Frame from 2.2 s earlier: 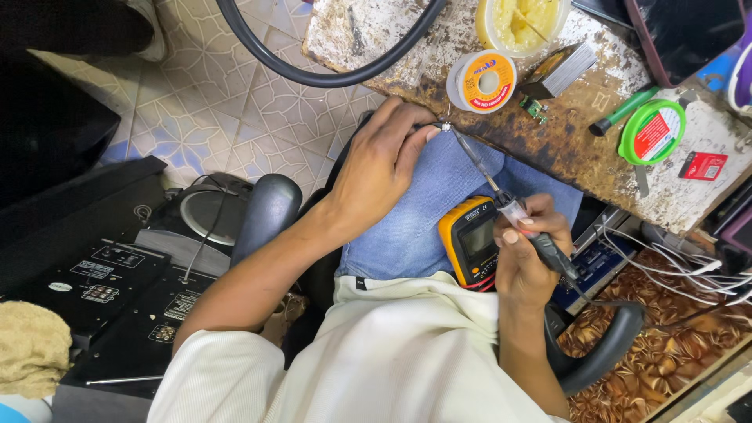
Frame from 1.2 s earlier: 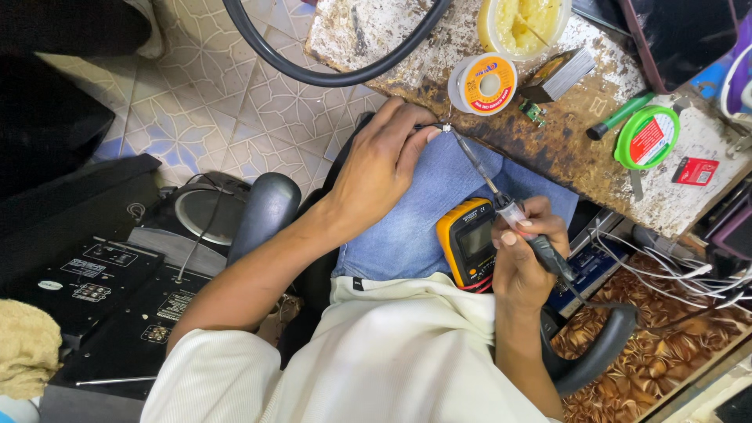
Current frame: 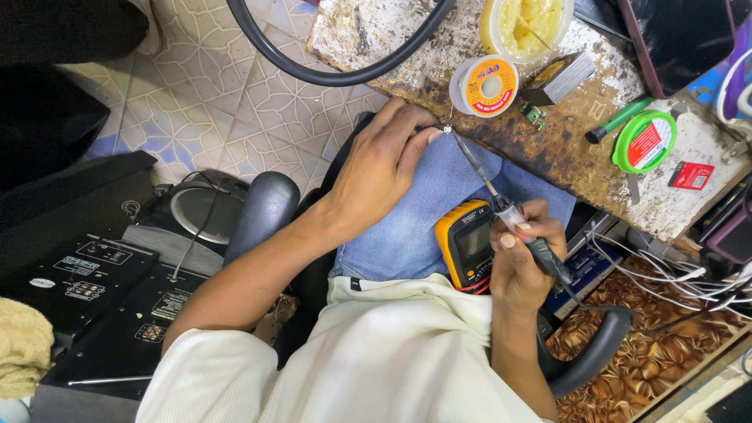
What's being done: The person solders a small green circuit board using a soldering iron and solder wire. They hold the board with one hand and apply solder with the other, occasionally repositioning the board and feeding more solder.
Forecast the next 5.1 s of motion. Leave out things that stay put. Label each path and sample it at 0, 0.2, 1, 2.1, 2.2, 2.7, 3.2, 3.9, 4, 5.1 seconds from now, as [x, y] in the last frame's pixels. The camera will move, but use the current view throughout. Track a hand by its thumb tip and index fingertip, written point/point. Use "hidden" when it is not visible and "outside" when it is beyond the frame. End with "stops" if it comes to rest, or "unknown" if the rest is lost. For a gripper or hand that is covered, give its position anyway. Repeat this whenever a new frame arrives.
soldering iron: [511, 217] [512, 217] [512, 218] [513, 217] [512, 218] [513, 217] [511, 217] [576, 243] [579, 243] [570, 231]
small black connector with metal tip: [445, 129] [445, 129] [445, 130] [444, 129] [445, 129] [444, 130] [445, 131] [474, 183] stops
left hand: [436, 131]/[434, 124] [436, 130]/[434, 125] [436, 131]/[434, 126] [435, 131]/[435, 127] [434, 131]/[434, 127] [435, 132]/[434, 125] [436, 132]/[434, 127] [465, 190]/[459, 192] [466, 197]/[460, 200] [458, 192]/[453, 196]
right hand: [507, 237]/[521, 235] [508, 236]/[523, 235] [506, 237]/[521, 236] [505, 237]/[522, 234] [505, 236]/[521, 234] [506, 237]/[522, 234] [505, 235]/[522, 234] [608, 251]/[586, 251] [612, 248]/[588, 250] [601, 235]/[586, 230]

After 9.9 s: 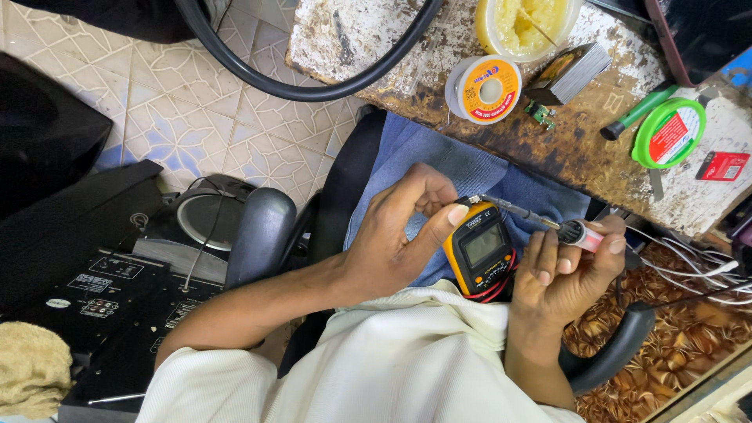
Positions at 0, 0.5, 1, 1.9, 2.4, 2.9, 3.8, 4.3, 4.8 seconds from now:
soldering iron: [583, 236] [585, 236] [583, 235] [732, 298] outside outside [573, 325] [564, 326] [567, 329]
small black connector with metal tip: [470, 200] [469, 200] [468, 198] [466, 197] [485, 194] [478, 202] [468, 208] stops
left hand: [455, 211]/[451, 208] [456, 210]/[449, 208] [454, 209]/[449, 208] [456, 207]/[447, 205] [475, 206]/[463, 206] [469, 213]/[459, 212] [460, 216]/[448, 218] stops
right hand: [617, 241]/[595, 238] [619, 240]/[596, 236] [618, 240]/[595, 236] [743, 338]/outside outside outside [587, 351]/[584, 342] [570, 350]/[577, 340] [575, 352]/[578, 344]

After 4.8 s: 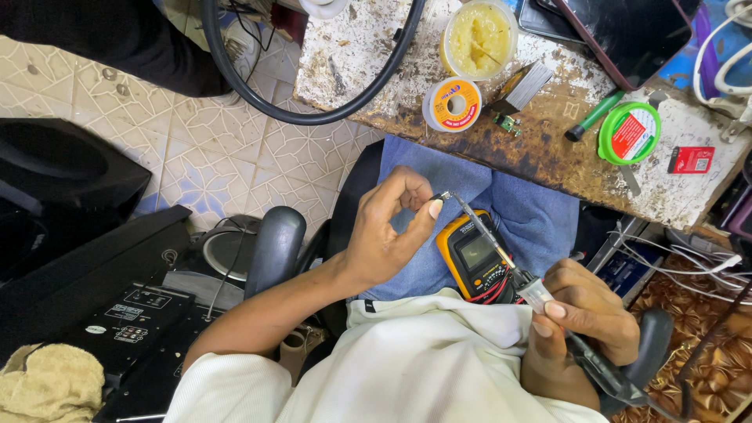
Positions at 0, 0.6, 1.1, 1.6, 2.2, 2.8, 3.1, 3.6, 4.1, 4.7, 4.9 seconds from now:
soldering iron: [536, 294] [534, 293] [535, 294] [534, 294] [532, 292] [602, 272] [601, 240] [604, 224] [615, 229] [626, 231] [624, 234]
small black connector with metal tip: [442, 196] [442, 197] [442, 197] [441, 196] [443, 196] [449, 193] [460, 175] [501, 166] [494, 124] hidden hidden
solder wire spool with orange label: [454, 106] [454, 106] [454, 106] [454, 106] [454, 106] [454, 106] [454, 106] [454, 106] [433, 81] stops
left hand: [436, 204]/[427, 208] [435, 204]/[427, 208] [436, 204]/[426, 208] [434, 205]/[426, 207] [437, 204]/[426, 208] [443, 199]/[435, 202] [454, 182]/[445, 188] [499, 172]/[494, 162] [485, 128]/[488, 114] [535, 114]/[519, 88] [526, 99]/[522, 72]
right hand: [545, 314]/[547, 306] [545, 316]/[547, 304] [543, 315]/[547, 301] [542, 314]/[545, 302] [540, 313]/[544, 307] [613, 289]/[632, 296] [585, 256]/[616, 249] [588, 237]/[608, 228] [598, 244]/[618, 235] [606, 245]/[624, 235] [607, 252]/[632, 237]

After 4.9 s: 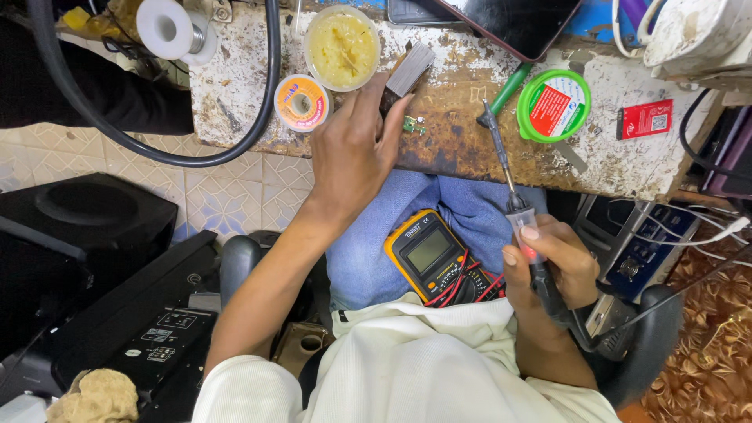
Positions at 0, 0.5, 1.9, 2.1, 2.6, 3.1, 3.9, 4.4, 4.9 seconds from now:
soldering iron: [523, 230] [553, 245] [545, 257] [539, 258] [506, 240] [509, 239] [529, 251] [549, 249] [546, 228]
small green circuit board: [414, 125] [414, 126] [417, 157] stops
solder wire spool with orange label: [302, 103] [302, 103] [273, 157] [310, 168] [419, 210] [401, 231] [376, 194] [392, 194] [404, 195]
left hand: [405, 100]/[388, 74] [410, 143]/[398, 116] [311, 147]/[246, 146] [357, 178]/[301, 146] [431, 247]/[422, 186] [431, 275]/[426, 238] [403, 189]/[393, 182] [407, 189]/[399, 175] [403, 190]/[405, 176]
right hand: [508, 251]/[531, 233] [536, 266]/[558, 249] [529, 273]/[554, 262] [523, 278]/[545, 265] [448, 271]/[470, 250] [459, 260]/[474, 254] [509, 279]/[528, 274] [550, 276]/[579, 264] [553, 241]/[567, 241]

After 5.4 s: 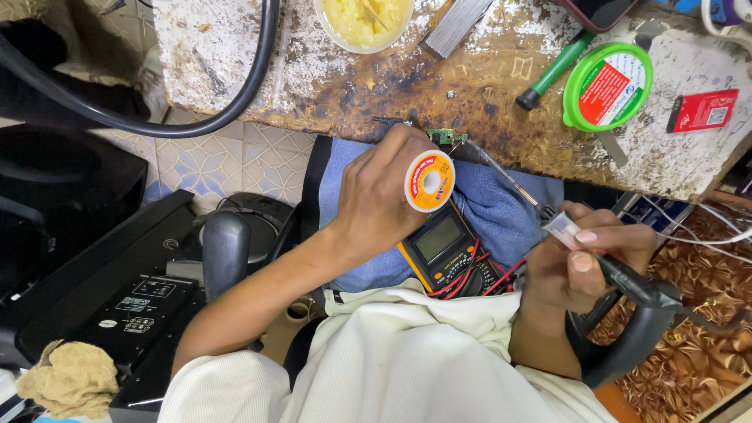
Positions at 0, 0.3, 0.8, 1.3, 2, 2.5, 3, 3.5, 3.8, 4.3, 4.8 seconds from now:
right hand: [584, 249]/[594, 243] [577, 247]/[587, 240] [576, 246]/[587, 239] [581, 249]/[590, 243] [579, 248]/[589, 240] [576, 248]/[588, 240] [586, 248]/[595, 244] [574, 247]/[583, 239] stops

